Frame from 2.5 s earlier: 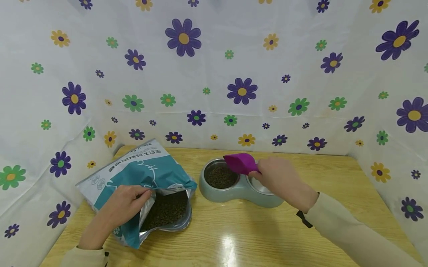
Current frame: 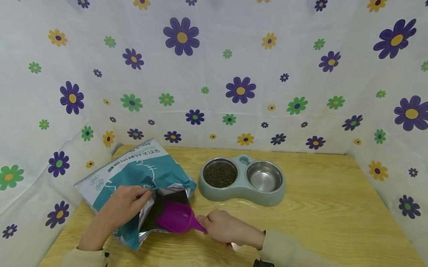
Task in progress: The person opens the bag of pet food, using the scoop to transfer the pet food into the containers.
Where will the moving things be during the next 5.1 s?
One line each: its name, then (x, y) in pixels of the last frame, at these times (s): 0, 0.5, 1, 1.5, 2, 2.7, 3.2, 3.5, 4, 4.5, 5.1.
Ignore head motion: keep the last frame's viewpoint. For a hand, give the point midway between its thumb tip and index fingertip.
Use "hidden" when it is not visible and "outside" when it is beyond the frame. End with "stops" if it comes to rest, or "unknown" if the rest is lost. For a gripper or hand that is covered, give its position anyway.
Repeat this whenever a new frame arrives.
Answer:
magenta plastic scoop: (181, 218) (177, 214) (182, 218) (189, 215) (208, 207) (244, 180) (240, 174) (239, 172) (237, 170) stops
right hand: (197, 221) (193, 220) (199, 225) (208, 225) (229, 219) (255, 192) (254, 181) (252, 178) (247, 177) (245, 178) (243, 177)

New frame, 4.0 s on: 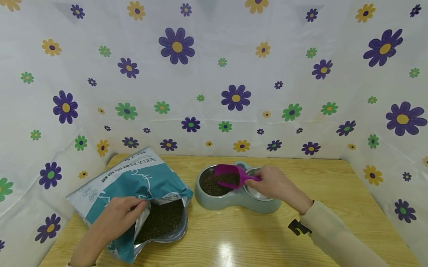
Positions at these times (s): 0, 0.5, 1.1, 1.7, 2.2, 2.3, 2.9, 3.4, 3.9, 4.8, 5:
magenta plastic scoop: (234, 177) (233, 176) (233, 174) (236, 172) (238, 178) (236, 182) (216, 220) (201, 229) (191, 229) (178, 226) (178, 227)
right hand: (244, 183) (242, 185) (240, 184) (242, 184) (250, 189) (252, 193) (240, 223) (220, 227) (207, 223) (194, 227) (197, 228)

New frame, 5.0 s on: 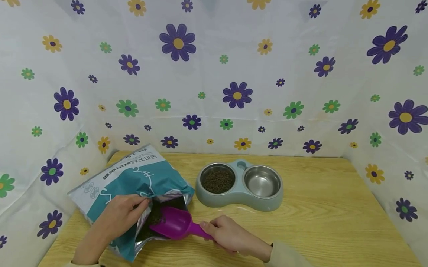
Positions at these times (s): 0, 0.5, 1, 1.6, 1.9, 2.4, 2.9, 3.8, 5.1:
magenta plastic scoop: (179, 224) (182, 224) (190, 223) (210, 209) (231, 192) (239, 182) (239, 176) (237, 171) (235, 171)
right hand: (197, 226) (205, 229) (214, 230) (231, 218) (248, 202) (253, 186) (254, 178) (245, 180) (240, 183)

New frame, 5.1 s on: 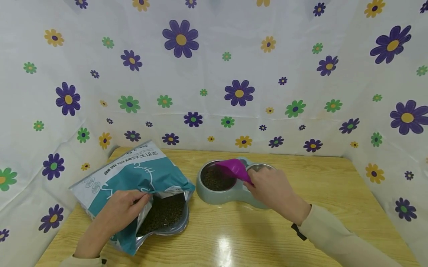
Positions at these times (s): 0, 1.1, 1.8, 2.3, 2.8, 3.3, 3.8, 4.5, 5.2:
magenta plastic scoop: (236, 169) (215, 213) (199, 223) (189, 224) (180, 224) (174, 219) (177, 219) (187, 224) (215, 205)
right hand: (241, 181) (239, 216) (217, 224) (208, 223) (197, 227) (188, 226) (195, 228) (208, 232) (236, 219)

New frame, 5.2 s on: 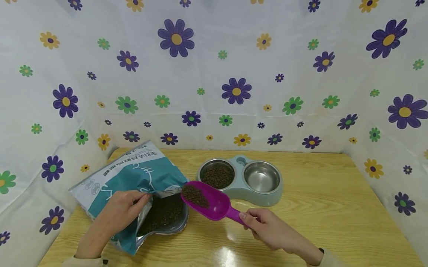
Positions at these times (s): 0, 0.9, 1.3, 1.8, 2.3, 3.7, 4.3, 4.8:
magenta plastic scoop: (213, 204) (241, 178) (242, 177) (242, 172) (242, 168) (243, 167) (238, 189) (207, 225)
right hand: (235, 217) (252, 186) (254, 179) (255, 168) (250, 165) (250, 173) (252, 203) (221, 232)

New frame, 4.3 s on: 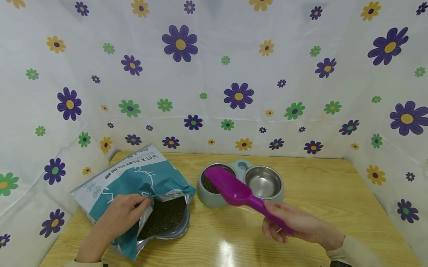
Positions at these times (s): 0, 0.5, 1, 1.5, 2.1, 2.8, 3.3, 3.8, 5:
magenta plastic scoop: (240, 194) (208, 229) (188, 226) (179, 215) (174, 221) (179, 224) (187, 226) (203, 219) (279, 187)
right hand: (254, 208) (222, 237) (202, 236) (189, 226) (185, 232) (194, 237) (200, 241) (216, 237) (284, 202)

